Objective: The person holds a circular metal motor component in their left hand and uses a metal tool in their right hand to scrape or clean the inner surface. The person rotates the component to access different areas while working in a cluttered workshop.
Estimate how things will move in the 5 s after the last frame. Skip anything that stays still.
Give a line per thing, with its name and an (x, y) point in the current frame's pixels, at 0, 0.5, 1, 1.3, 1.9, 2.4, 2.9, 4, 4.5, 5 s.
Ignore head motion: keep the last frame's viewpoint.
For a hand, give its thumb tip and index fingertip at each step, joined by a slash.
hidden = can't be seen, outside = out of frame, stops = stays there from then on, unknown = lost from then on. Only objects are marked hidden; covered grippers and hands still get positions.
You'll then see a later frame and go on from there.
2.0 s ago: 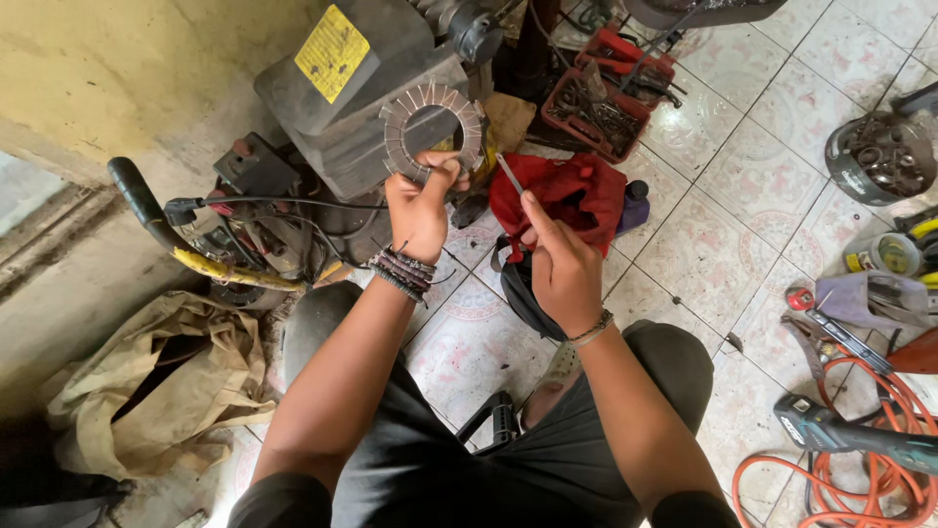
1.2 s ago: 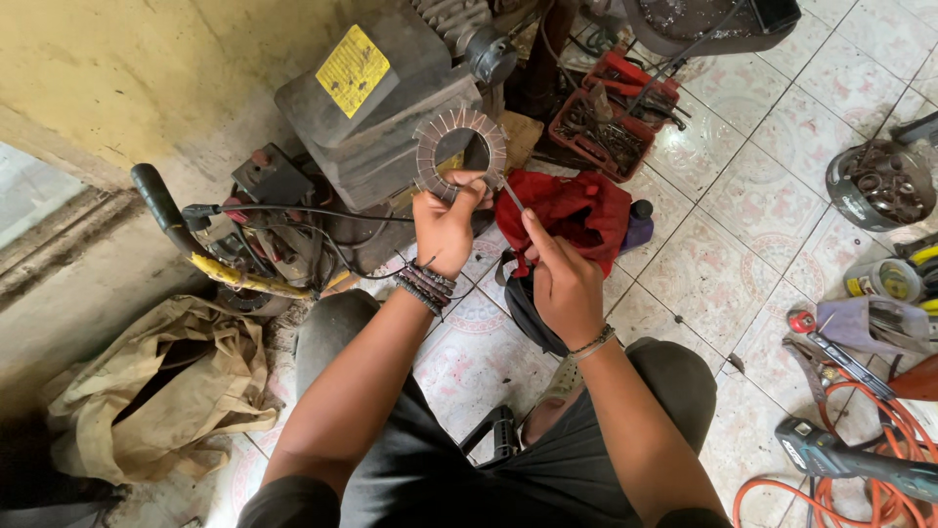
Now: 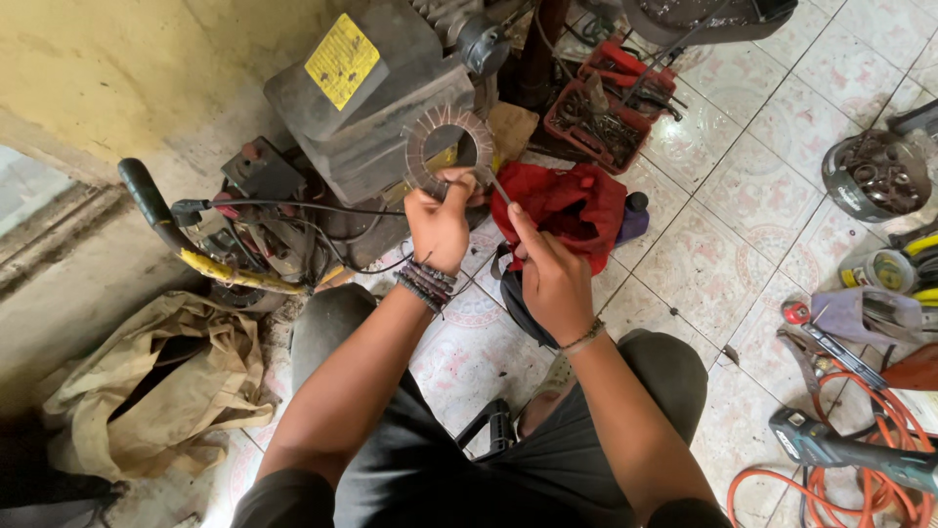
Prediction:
grooved metal clutch plate ring: (448, 153) (436, 140) (442, 168) (427, 165) (408, 158) (437, 178) (459, 178) (473, 159) (461, 158) (470, 163)
thin flat metal file: (501, 191) (517, 180) (492, 198) (474, 206) (472, 208) (484, 212) (518, 196) (514, 184) stops
left hand: (468, 175)/(479, 173) (457, 168)/(464, 164) (453, 204)/(460, 200) (437, 200)/(445, 194) (425, 192)/(432, 192) (439, 215)/(447, 211) (467, 213)/(470, 207) (494, 189)/(498, 183) (483, 185)/(487, 183) (492, 192)/(497, 188)
right hand: (535, 248)/(508, 206) (548, 247)/(528, 200) (531, 243)/(501, 208) (525, 253)/(489, 222) (527, 256)/(491, 228) (539, 257)/(503, 229) (559, 252)/(533, 216) (543, 239)/(521, 194) (538, 244)/(514, 201) (534, 245)/(511, 198)

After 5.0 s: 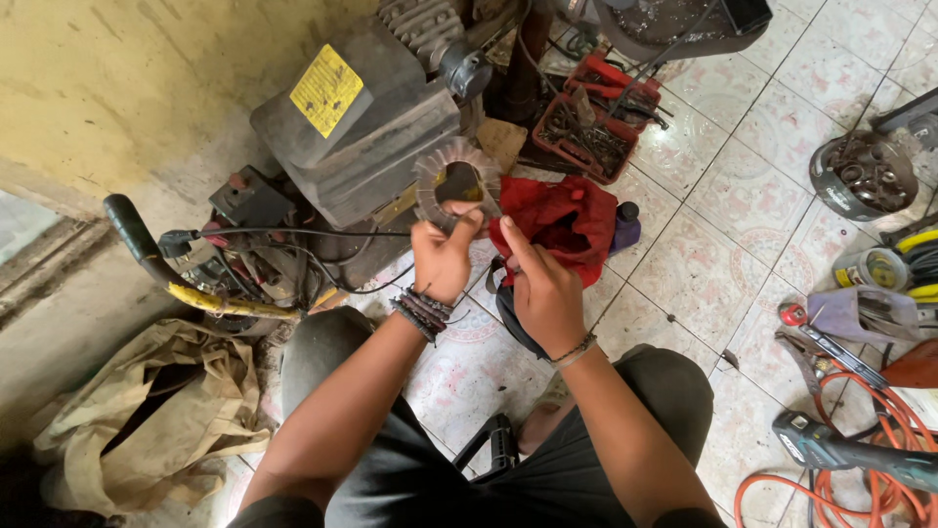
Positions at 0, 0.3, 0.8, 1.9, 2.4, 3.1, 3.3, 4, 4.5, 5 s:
grooved metal clutch plate ring: (457, 185) (449, 188) (455, 189) (451, 179) (437, 168) (465, 191) (458, 179) (437, 172) (456, 181) (446, 179)
thin flat metal file: (495, 210) (495, 210) (494, 213) (493, 210) (528, 200) (510, 203) (506, 202) (494, 207) stops
left hand: (480, 213)/(485, 208) (471, 212)/(478, 210) (476, 214)/(482, 211) (469, 204)/(475, 200) (456, 196)/(463, 189) (471, 209)/(479, 203) (474, 212)/(481, 204) (455, 198)/(463, 192) (475, 210)/(481, 202) (464, 203)/(471, 198)
right hand: (524, 264)/(499, 220) (528, 264)/(503, 221) (524, 266)/(500, 223) (526, 267)/(499, 221) (557, 259)/(542, 217) (550, 252)/(524, 218) (543, 255)/(520, 217) (532, 267)/(508, 227) (527, 265)/(503, 222) (523, 266)/(498, 225)

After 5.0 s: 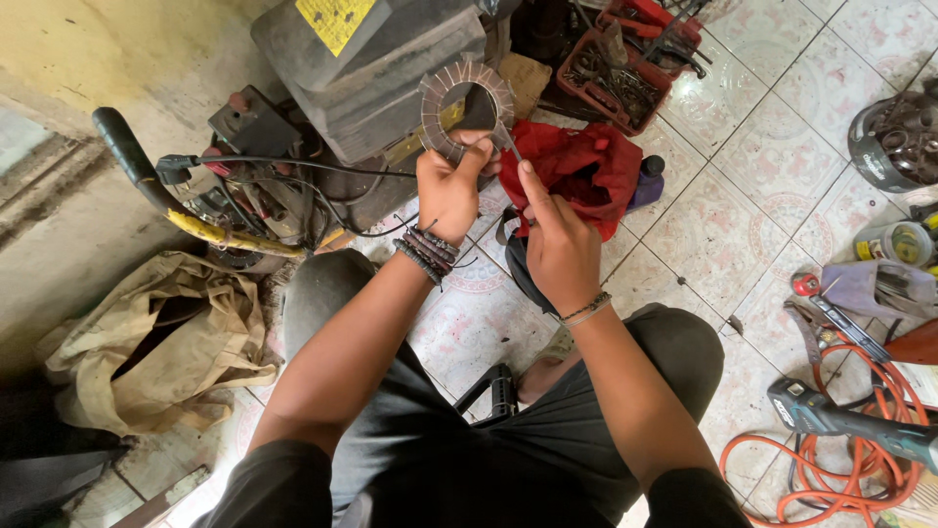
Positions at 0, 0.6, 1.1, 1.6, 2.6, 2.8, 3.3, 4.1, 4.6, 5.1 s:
grooved metal clutch plate ring: (467, 111) (475, 118) (468, 114) (485, 123) (451, 108) (423, 89) (489, 130) (464, 106) stops
left hand: (486, 140)/(493, 135) (494, 149)/(504, 145) (488, 144)/(497, 142) (497, 151)/(506, 150) (472, 133)/(481, 133) (444, 119)/(451, 113) (490, 150)/(503, 145) (481, 138)/(488, 133) (488, 143)/(496, 135) (480, 140)/(486, 133)
right hand: (546, 213)/(523, 166) (540, 212)/(520, 164) (541, 214)/(519, 165) (546, 210)/(528, 159) (544, 222)/(519, 175) (561, 219)/(536, 174) (562, 205)/(530, 170) (562, 215)/(538, 169) (565, 210)/(542, 161) (562, 217)/(532, 175)

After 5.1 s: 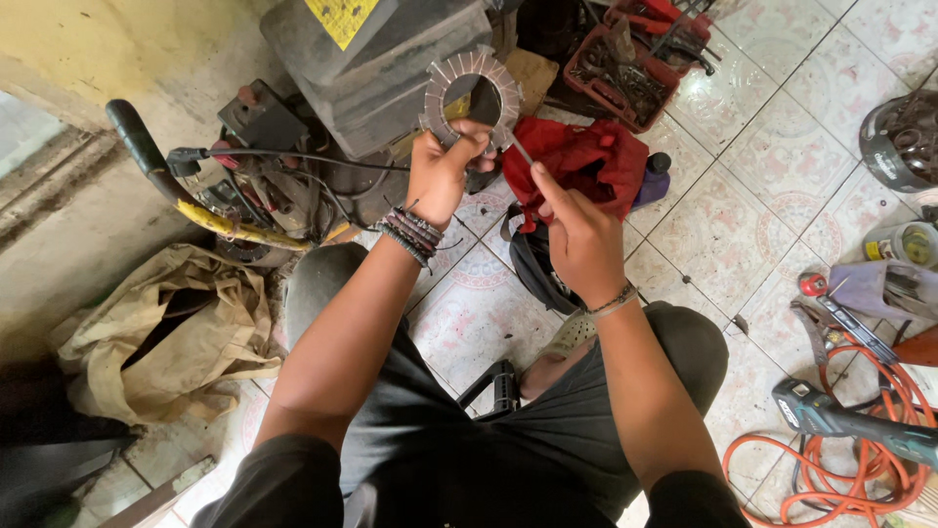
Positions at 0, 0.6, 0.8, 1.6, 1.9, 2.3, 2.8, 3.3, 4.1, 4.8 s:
grooved metal clutch plate ring: (471, 103) (477, 104) (464, 97) (469, 95) (462, 96) (457, 97) (479, 111) (469, 110) (434, 78) (455, 96)
left hand: (486, 135)/(492, 127) (488, 141)/(497, 135) (478, 133)/(485, 127) (489, 128)/(496, 122) (482, 126)/(487, 119) (478, 127)/(483, 120) (499, 142)/(505, 135) (493, 139)/(501, 134) (456, 117)/(461, 110) (477, 128)/(484, 121)

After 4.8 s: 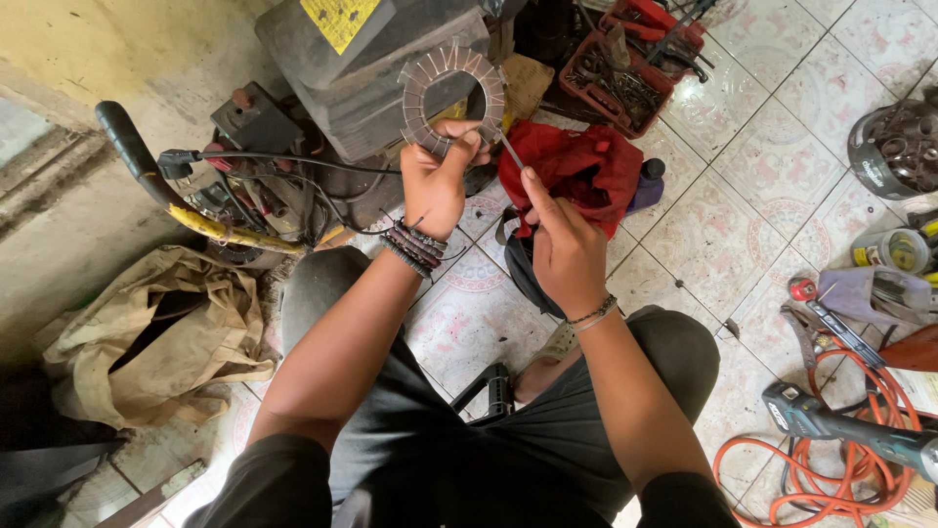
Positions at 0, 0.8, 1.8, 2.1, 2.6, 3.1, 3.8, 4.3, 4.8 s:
grooved metal clutch plate ring: (453, 101) (452, 106) (467, 120) (458, 108) (451, 106) (449, 105) (478, 122) (485, 122) (473, 111)
thin flat metal file: (511, 151) (509, 153) (512, 152) (510, 152) (507, 153) (505, 154) (540, 160) (524, 151) (544, 135)
left hand: (475, 134)/(482, 127) (474, 134)/(482, 132) (487, 149)/(495, 146) (478, 138)/(487, 135) (472, 134)/(480, 131) (471, 135)/(478, 133) (484, 153)/(491, 152) (490, 161)/(498, 158) (490, 148)/(496, 142)
right hand: (552, 217)/(526, 173) (545, 220)/(518, 171) (548, 216)/(523, 169) (545, 216)/(519, 169) (546, 215)/(517, 169) (543, 219)/(516, 175) (568, 211)/(553, 179) (566, 209)/(538, 168) (569, 201)/(557, 158)

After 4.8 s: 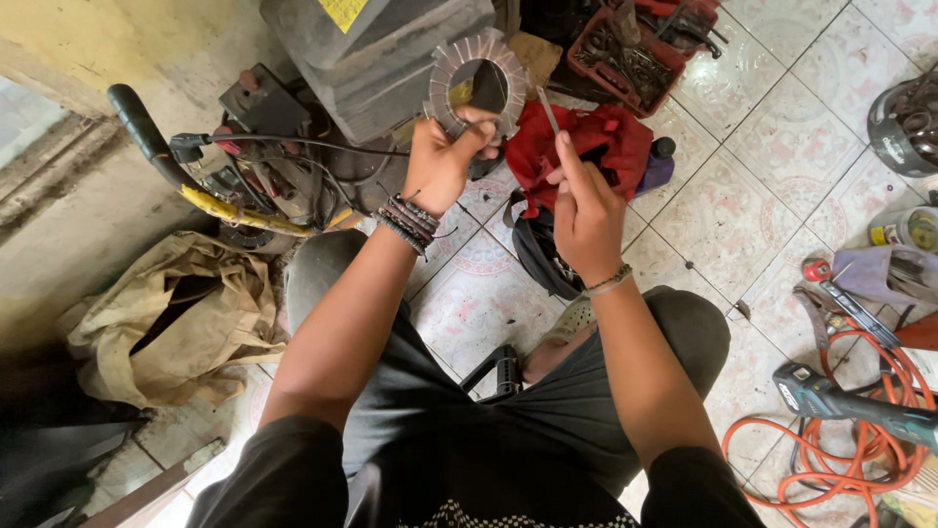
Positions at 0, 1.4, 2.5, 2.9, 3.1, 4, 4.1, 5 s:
grooved metal clutch plate ring: (476, 89) (496, 106) (481, 106) (453, 78) (472, 88) (469, 93) (431, 71) (459, 88)
thin flat metal file: (548, 111) (519, 137) (520, 143) (525, 129) (527, 129) (519, 130) (509, 144) (517, 134)
left hand: (493, 127)/(500, 121) (499, 148)/(505, 145) (481, 147)/(487, 143) (475, 113)/(483, 105) (491, 120)/(498, 112) (491, 124)/(499, 120) (455, 98)/(467, 101) (480, 117)/(488, 114)
right hand: (573, 179)/(561, 135) (565, 196)/(536, 158) (570, 195)/(535, 161) (561, 193)/(537, 152) (564, 191)/(541, 149) (558, 195)/(531, 151) (558, 202)/(531, 164) (554, 196)/(527, 151)

